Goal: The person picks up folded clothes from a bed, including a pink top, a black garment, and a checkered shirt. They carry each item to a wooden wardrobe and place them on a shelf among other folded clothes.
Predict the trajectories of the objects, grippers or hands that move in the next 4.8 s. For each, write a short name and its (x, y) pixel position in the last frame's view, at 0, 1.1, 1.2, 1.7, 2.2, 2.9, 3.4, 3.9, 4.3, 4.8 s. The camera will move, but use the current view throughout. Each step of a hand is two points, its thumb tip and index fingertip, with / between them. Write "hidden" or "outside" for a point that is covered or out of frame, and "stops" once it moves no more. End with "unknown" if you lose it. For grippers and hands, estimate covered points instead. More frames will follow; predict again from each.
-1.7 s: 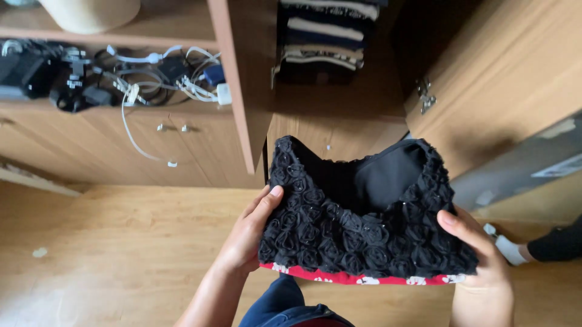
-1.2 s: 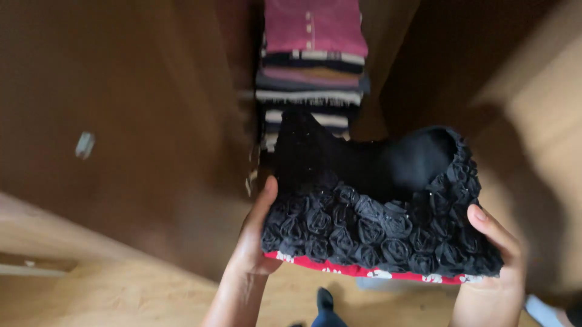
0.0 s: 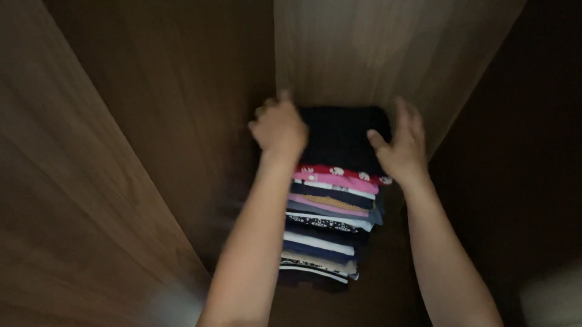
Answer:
left hand: (297, 122)/(284, 92) (319, 141)/(313, 126) (318, 157)/(310, 136) (286, 310)/(277, 277) outside outside unknown
right hand: (372, 133)/(403, 98) (332, 142)/(339, 123) (332, 164)/(340, 135) (295, 299)/(285, 266) outside outside outside unknown

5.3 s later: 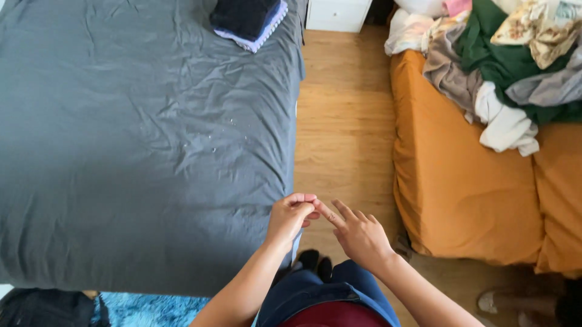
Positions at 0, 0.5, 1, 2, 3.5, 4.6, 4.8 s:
folded black lace top with blue garment: (246, 13) (246, 13) (246, 13) (246, 13) (202, 26) (251, 75) (273, 103)
left hand: (309, 201)/(314, 198) (287, 122)/(289, 125) (247, 84)/(255, 85) (209, 65)/(214, 76) (195, 53)/(195, 64) (259, 107)/(244, 116) (287, 134)/(268, 146)
right hand: (338, 234)/(318, 200) (335, 145)/(324, 119) (319, 48)/(314, 42) (250, 12)/(255, 36) outside/(220, 26) (245, 55)/(245, 72) (256, 82)/(256, 100)

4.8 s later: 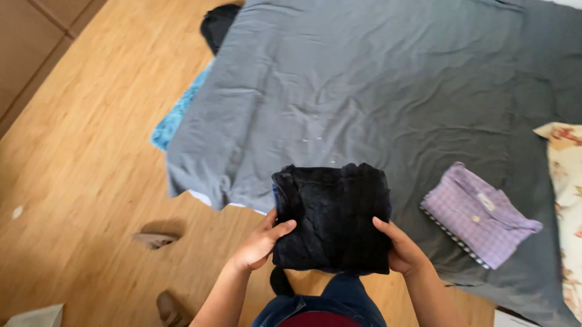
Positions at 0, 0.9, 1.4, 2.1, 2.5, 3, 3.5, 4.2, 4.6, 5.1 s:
folded black lace top with blue garment: (331, 219) (184, 138) (81, 104) (87, 17) outside outside outside outside outside outside
left hand: (292, 221)/(295, 203) (160, 167)/(171, 163) (60, 132)/(87, 127) (64, 46)/(86, 52) outside/(81, 6) outside outside outside outside outside
right hand: (376, 218)/(361, 214) (262, 129)/(256, 142) (200, 105)/(195, 114) (179, 33)/(181, 47) outside outside outside outside outside outside

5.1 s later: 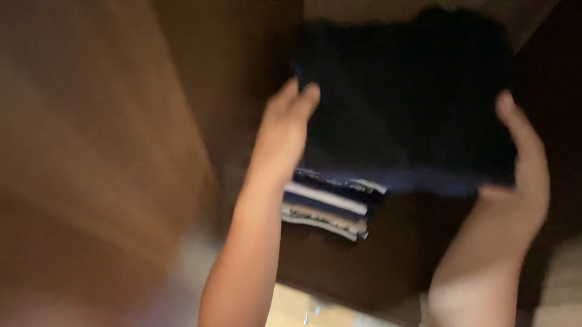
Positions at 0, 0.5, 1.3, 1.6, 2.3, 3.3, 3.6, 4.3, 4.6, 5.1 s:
folded black lace top with blue garment: (405, 102) (382, 58) (404, 54) (404, 54) (404, 54) (404, 54) hidden hidden hidden hidden
left hand: (314, 90)/(320, 78) (319, 43)/(309, 16) (379, 60)/(373, 36) (386, 88)/(381, 59) (402, 94)/(397, 58) (325, 308)/(325, 282) outside outside unknown
right hand: (515, 106)/(486, 91) (434, 58)/(426, 67) (444, 69)/(445, 47) (437, 105)/(446, 84) (416, 82)/(420, 62) (331, 278)/(323, 255) outside outside outside outside

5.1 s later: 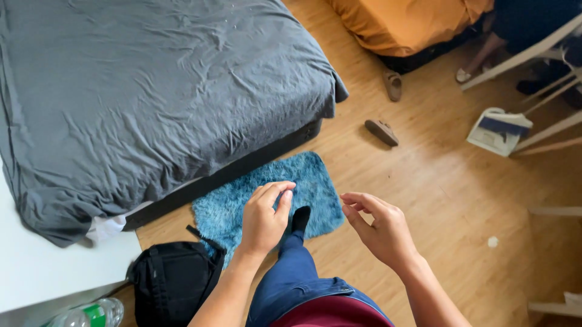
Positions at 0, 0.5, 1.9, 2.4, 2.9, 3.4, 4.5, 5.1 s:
left hand: (289, 194)/(291, 187) (304, 95)/(305, 92) outside outside outside outside outside outside
right hand: (345, 208)/(343, 196) (363, 109)/(361, 101) outside outside outside outside outside outside

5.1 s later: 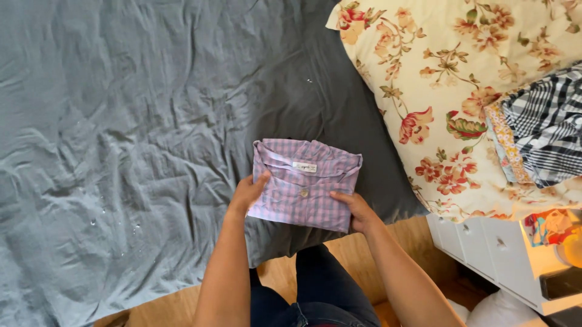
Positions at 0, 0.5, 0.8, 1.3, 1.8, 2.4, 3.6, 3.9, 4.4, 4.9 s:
folded lilac plaid shirt with checkered garment: (304, 186) (264, 253) outside outside outside outside outside outside outside outside
left hand: (267, 173)/(263, 176) (219, 264)/(232, 253) outside outside outside outside outside outside outside unknown
right hand: (332, 192)/(327, 191) (300, 241)/(291, 232) (257, 319)/(250, 297) outside outside outside outside outside outside unknown

